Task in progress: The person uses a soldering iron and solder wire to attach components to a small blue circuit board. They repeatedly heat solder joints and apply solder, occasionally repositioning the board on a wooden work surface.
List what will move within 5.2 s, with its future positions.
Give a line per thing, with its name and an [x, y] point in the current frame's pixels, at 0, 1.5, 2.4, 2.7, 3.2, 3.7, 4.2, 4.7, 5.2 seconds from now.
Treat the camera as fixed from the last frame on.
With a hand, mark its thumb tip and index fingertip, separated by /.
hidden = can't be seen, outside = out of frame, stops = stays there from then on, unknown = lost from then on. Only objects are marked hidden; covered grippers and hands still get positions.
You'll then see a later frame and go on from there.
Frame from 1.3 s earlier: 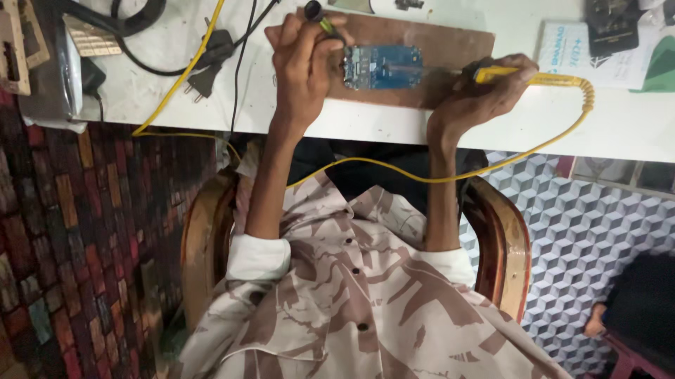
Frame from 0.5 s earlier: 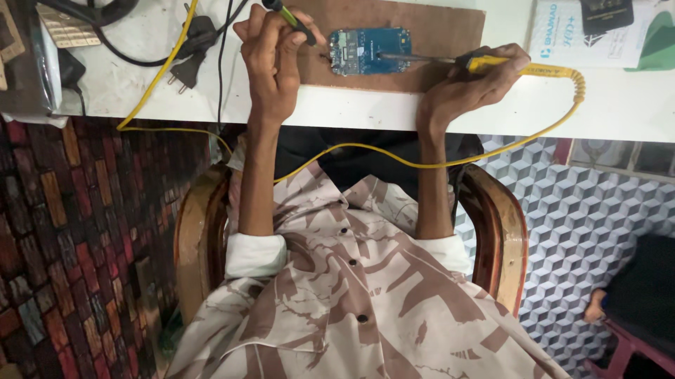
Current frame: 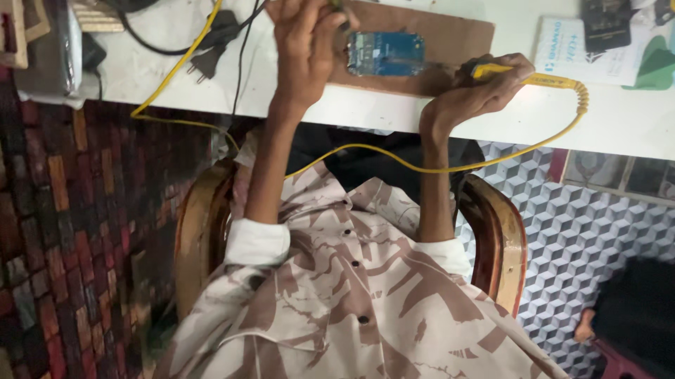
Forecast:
yellow soldering iron: [485, 72] [456, 82] [445, 83] [444, 86] [444, 87] [400, 112] [382, 125] [387, 128] [391, 135]
left hand: [337, 14]/outside [342, 25]/[346, 12] [327, 19]/[335, 2] [332, 19]/[342, 9] [329, 15]/outside [326, 16]/[337, 5] [325, 15]/[335, 3] [328, 20]/[339, 12] [323, 19]/[335, 6]
right hand: [521, 81]/[495, 68] [497, 82]/[474, 73] [477, 84]/[470, 72] [478, 90]/[468, 80] [478, 91]/[467, 80] [399, 118]/[410, 115] [371, 133]/[388, 120] [387, 129]/[395, 120] [374, 140]/[403, 129]

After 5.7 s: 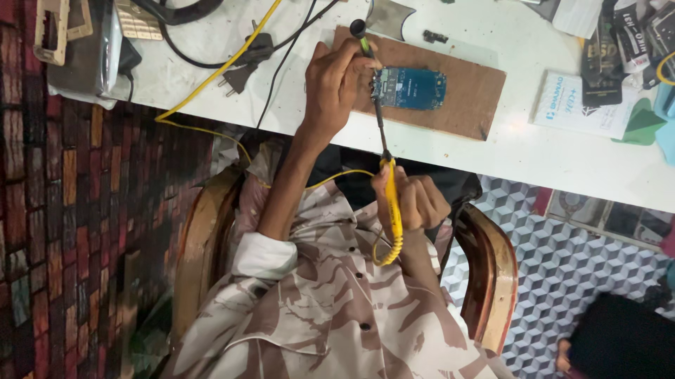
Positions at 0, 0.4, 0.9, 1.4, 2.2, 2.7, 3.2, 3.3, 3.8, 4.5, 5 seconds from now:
yellow soldering iron: [388, 168] [398, 164] [384, 161] [400, 150] [399, 155] [471, 183] [526, 32] [516, 1] outside outside outside
right hand: [389, 163]/[398, 174] [403, 158]/[403, 176] [388, 149]/[392, 165] [388, 141]/[404, 150] [386, 154]/[403, 158] [470, 179]/[480, 180] [541, 54]/[534, 25] [524, 14]/outside outside [470, 5]/outside [465, 4]/outside

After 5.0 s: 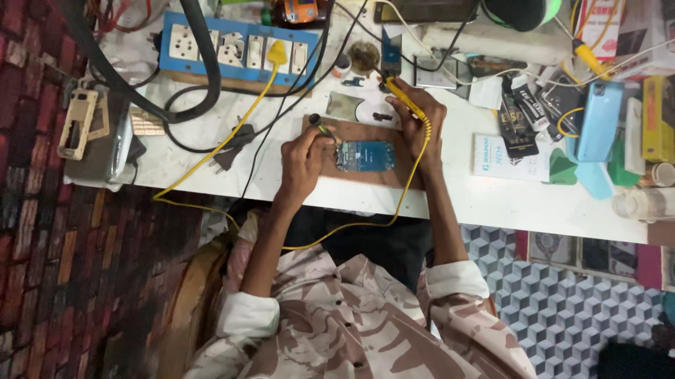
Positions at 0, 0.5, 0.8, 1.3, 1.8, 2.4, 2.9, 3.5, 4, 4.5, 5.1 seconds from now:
yellow soldering iron: [394, 88] [397, 85] [403, 87] [458, 158] [451, 153] [436, 197] [439, 164] [439, 164] [441, 168] [441, 173] [427, 173]
green and black screwdriver: [323, 128] [325, 128] [323, 127] [313, 120] [315, 126] [320, 128] [332, 136] [332, 137] [335, 141] stops
small blue circuit board: [365, 156] [365, 156] [365, 156] [365, 156] [365, 156] [365, 156] [365, 156] [365, 156] [365, 156] [365, 156] [362, 173]
left hand: [321, 135]/[329, 126] [322, 133]/[332, 125] [322, 130]/[330, 124] [314, 129]/[320, 121] [315, 135]/[323, 127] [321, 133]/[326, 128] [327, 140]/[330, 125] [332, 140]/[331, 131] [325, 141]/[329, 132] [325, 140]/[330, 139] [331, 142]/[333, 140]
right hand: [390, 98]/[398, 78] [396, 98]/[398, 84] [405, 100]/[409, 84] [489, 165]/[463, 161] [482, 158]/[453, 155] [473, 196]/[442, 188] [470, 158]/[451, 157] [476, 161]/[452, 165] [480, 165]/[457, 171] [480, 169]/[459, 166] [463, 165]/[436, 176]

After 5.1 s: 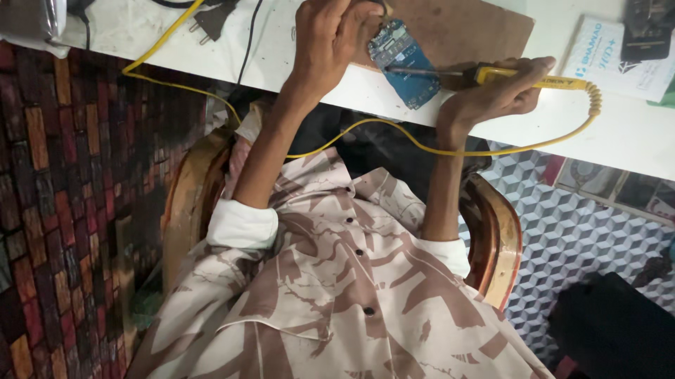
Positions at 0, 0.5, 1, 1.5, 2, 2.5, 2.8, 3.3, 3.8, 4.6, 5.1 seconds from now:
yellow soldering iron: [489, 75] [489, 67] [493, 70] [517, 71] [527, 64] [521, 65] [519, 67] [535, 75] stops
green and black screwdriver: [382, 5] [346, 80] [383, 92] [396, 100] outside outside [345, 1] [378, 35] [300, 26] [319, 17] [372, 16]
small blue circuit board: [404, 63] [403, 50] [404, 55] [402, 47] [415, 38] [407, 48] [407, 49] [396, 49] [361, 4] [371, 6] [412, 19]
left hand: [368, 5]/[371, 2] [346, 72]/[359, 67] [385, 89]/[396, 78] [385, 87]/[406, 77] [339, 12]/[349, 9] [375, 1]/outside [360, 7]/outside [366, 29]/[382, 22] [300, 26]/[303, 7] [321, 21]/[319, 24] [377, 33]/outside
right hand: [548, 69]/[499, 81] [548, 58]/[497, 68] [553, 67]/[505, 69] [570, 74]/[532, 72] [569, 74]/[529, 75] [576, 71]/[530, 68] [570, 72]/[528, 69] [578, 80]/[542, 72] [575, 82]/[539, 77] [576, 77]/[544, 70] [564, 82]/[533, 77]

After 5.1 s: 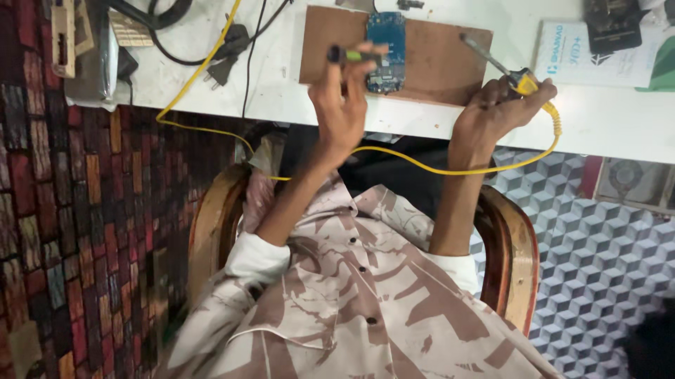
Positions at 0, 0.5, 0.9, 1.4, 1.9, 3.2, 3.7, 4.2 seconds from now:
yellow soldering iron: [525, 84] [523, 84] [530, 84] [529, 83] [537, 95] [527, 86] [526, 79] [520, 73]
green and black screwdriver: [353, 55] [358, 38] [393, 7] [372, 23] [401, 22] [362, 10] [355, 13] [374, 16]
left hand: [361, 67]/[349, 36] [356, 44]/[358, 38] [389, 18]/[393, 4] [367, 41]/[374, 26] [386, 34]/[392, 3] [365, 21]/[376, 13] [350, 16]/[357, 16] [365, 34]/[372, 6]
right hand: [556, 86]/[525, 87] [560, 86]/[527, 85] [566, 86]/[533, 81] [568, 86]/[531, 85] [565, 88]/[535, 98] [577, 86]/[538, 85] [574, 79]/[533, 79] [572, 72]/[533, 74]

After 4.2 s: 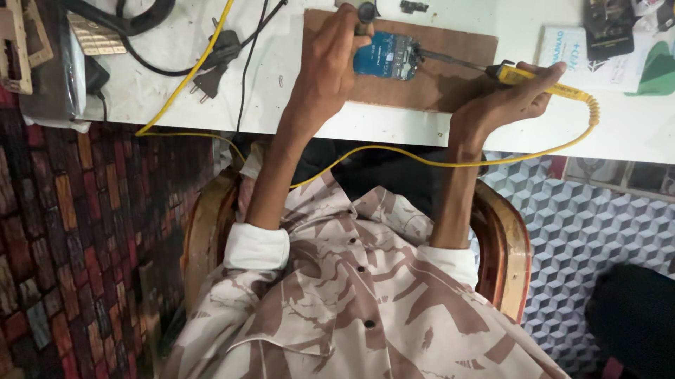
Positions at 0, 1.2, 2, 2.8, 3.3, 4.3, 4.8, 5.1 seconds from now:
yellow soldering iron: [510, 75] [505, 52] [495, 32] [491, 45] [494, 38] [502, 50] outside outside
green and black screwdriver: [366, 19] [364, 26] [345, 9] [339, 39] [337, 36] [344, 24] [344, 22] [358, 22]
left hand: [356, 37]/[364, 9] [351, 45]/[364, 26] [351, 37]/[353, 34] [340, 42]/[346, 39] [339, 40]/[348, 21] [340, 43]/[350, 34] [340, 42]/[348, 30] [352, 50]/[361, 31]
right hand: [561, 75]/[522, 75] [566, 36]/[514, 54] [485, 34]/[520, 18] [522, 43]/[534, 26] [522, 38]/[547, 20] [529, 35]/[512, 55] outside outside

